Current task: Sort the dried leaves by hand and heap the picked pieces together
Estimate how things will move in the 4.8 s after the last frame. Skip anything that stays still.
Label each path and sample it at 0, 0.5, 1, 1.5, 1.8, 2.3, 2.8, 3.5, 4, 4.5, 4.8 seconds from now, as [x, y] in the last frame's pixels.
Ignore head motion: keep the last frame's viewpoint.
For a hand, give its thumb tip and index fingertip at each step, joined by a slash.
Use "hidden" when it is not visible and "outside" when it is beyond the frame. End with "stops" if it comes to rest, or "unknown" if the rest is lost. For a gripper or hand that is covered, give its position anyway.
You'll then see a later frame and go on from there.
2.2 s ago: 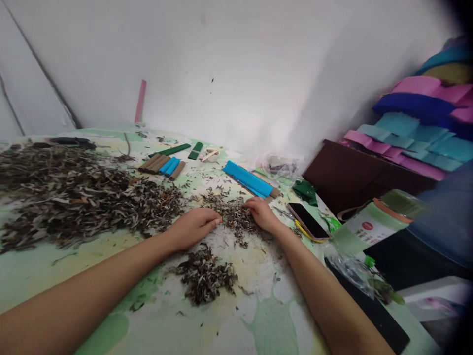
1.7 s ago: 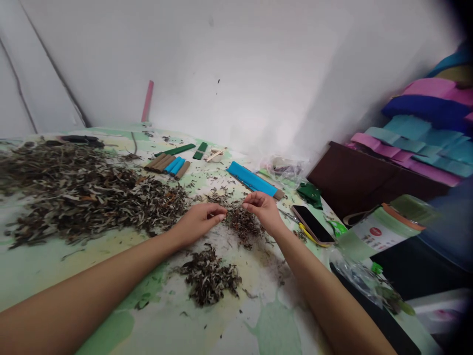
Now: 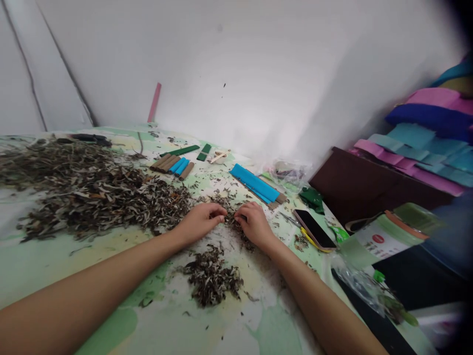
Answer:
right hand: [236, 218]/[234, 220] [236, 212]/[233, 213] [236, 223]/[232, 225] [237, 224]/[233, 225] [233, 222]/[230, 224] [234, 220]/[229, 221] [231, 218]/[229, 223] [229, 220]/[231, 226] [244, 241]/[251, 242] [249, 226]/[248, 229] [251, 213]/[249, 213]

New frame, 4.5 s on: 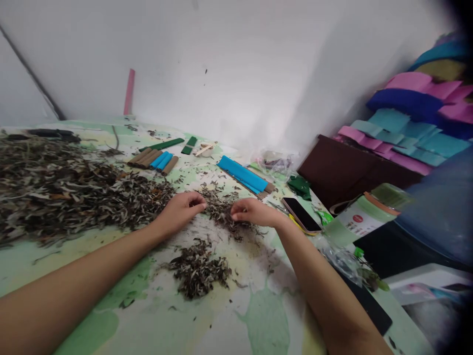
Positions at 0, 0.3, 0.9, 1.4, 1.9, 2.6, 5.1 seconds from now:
left hand: [207, 204]/[204, 209] [207, 203]/[204, 208] [208, 202]/[204, 208] [162, 307]/[165, 314] [219, 218]/[221, 215] [214, 213]/[213, 217] unknown
right hand: [236, 216]/[236, 219] [239, 203]/[237, 203] [238, 201]/[238, 205] [239, 216]/[238, 217] [236, 211]/[232, 214] [222, 212]/[220, 216] [225, 218]/[229, 219]

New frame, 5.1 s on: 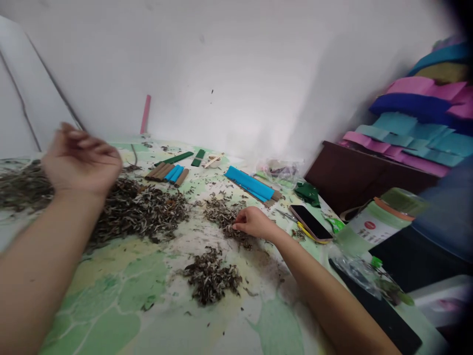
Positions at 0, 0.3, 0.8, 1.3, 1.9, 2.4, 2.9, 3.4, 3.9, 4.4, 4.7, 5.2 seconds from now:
loose batch of dried leaf fragments: [228, 219] [228, 219] [228, 219] [228, 219] [228, 219] [228, 219] [228, 219] [228, 219] [228, 219] [233, 223] [236, 227] [242, 221]
right hand: [234, 226]/[238, 228] [239, 217]/[241, 221] [244, 219]/[247, 223] [252, 226]/[250, 224] [239, 224]/[240, 222] [247, 213]/[249, 220] [247, 214]/[243, 212] [239, 218]/[236, 221] [242, 218]/[243, 222] [215, 207]/[213, 197] [227, 219]/[221, 219] [239, 199]/[244, 202]

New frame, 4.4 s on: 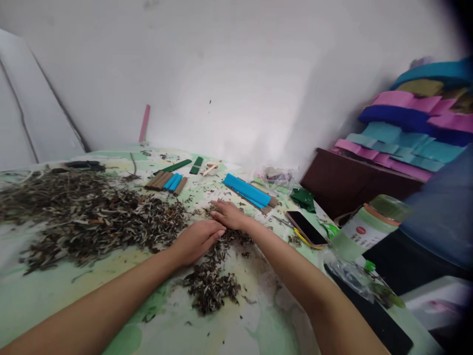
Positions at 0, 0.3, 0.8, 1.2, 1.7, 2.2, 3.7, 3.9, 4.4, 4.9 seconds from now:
left hand: [223, 232]/[227, 232] [224, 234]/[224, 240] [223, 236]/[220, 243] [222, 235]/[219, 243] [223, 235]/[219, 244] [221, 232]/[228, 225] [161, 197]/[166, 176] [196, 240]/[204, 217] [211, 247]/[220, 240] [205, 257]/[206, 262]
right hand: [214, 216]/[212, 205] [226, 227]/[220, 227] [237, 207]/[242, 210] [253, 195]/[251, 196] [246, 197]/[249, 193] [228, 223]/[229, 229] [224, 252]/[217, 251] [232, 230]/[228, 221] [226, 230]/[225, 227] [170, 203]/[176, 198]

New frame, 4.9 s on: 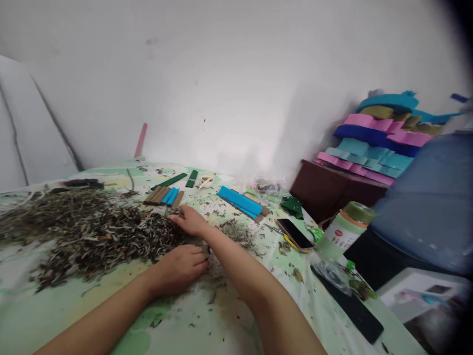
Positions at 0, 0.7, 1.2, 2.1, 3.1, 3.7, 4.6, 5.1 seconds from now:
large heap of dried leaves: [111, 242] [111, 242] [111, 242] [111, 242] [111, 242] [111, 242] [111, 242] [139, 235]
loose batch of dried leaf fragments: [229, 235] [229, 235] [213, 253] [188, 255] hidden hidden hidden hidden
left hand: [203, 265]/[204, 270] [190, 245]/[194, 248] [189, 247]/[193, 249] [180, 241]/[184, 237] [202, 263]/[202, 248] [190, 295]/[195, 271] [158, 318]/[158, 316] [110, 237]/[100, 212]
right hand: [169, 217]/[174, 211] [245, 258]/[254, 239] [209, 230]/[215, 228] [174, 250]/[187, 226] [250, 259]/[255, 240] [226, 307]/[227, 269] [227, 303]/[224, 303] [170, 260]/[184, 209]

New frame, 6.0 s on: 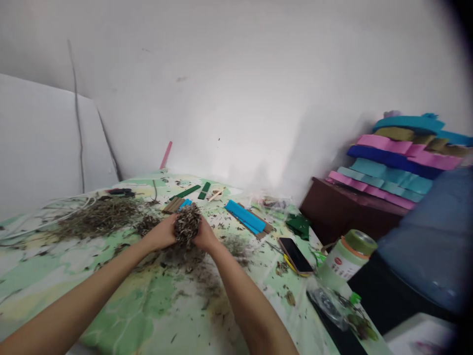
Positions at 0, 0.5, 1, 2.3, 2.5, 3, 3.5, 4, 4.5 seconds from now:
large heap of dried leaves: [187, 226] [233, 223] [226, 229] [230, 232] stops
left hand: [186, 233]/[194, 221] [233, 233]/[233, 213] [155, 223]/[152, 214] [209, 237]/[213, 226] [192, 225]/[195, 219] [148, 222]/[146, 218] [159, 218]/[160, 214] [168, 216]/[167, 212] [203, 228]/[203, 224]
right hand: [185, 233]/[185, 215] [234, 237]/[237, 215] [224, 243]/[223, 229] [221, 239]/[219, 227] [224, 249]/[223, 232] [225, 254]/[223, 243] [224, 256]/[221, 247] [224, 256]/[220, 248] [224, 257]/[219, 250]

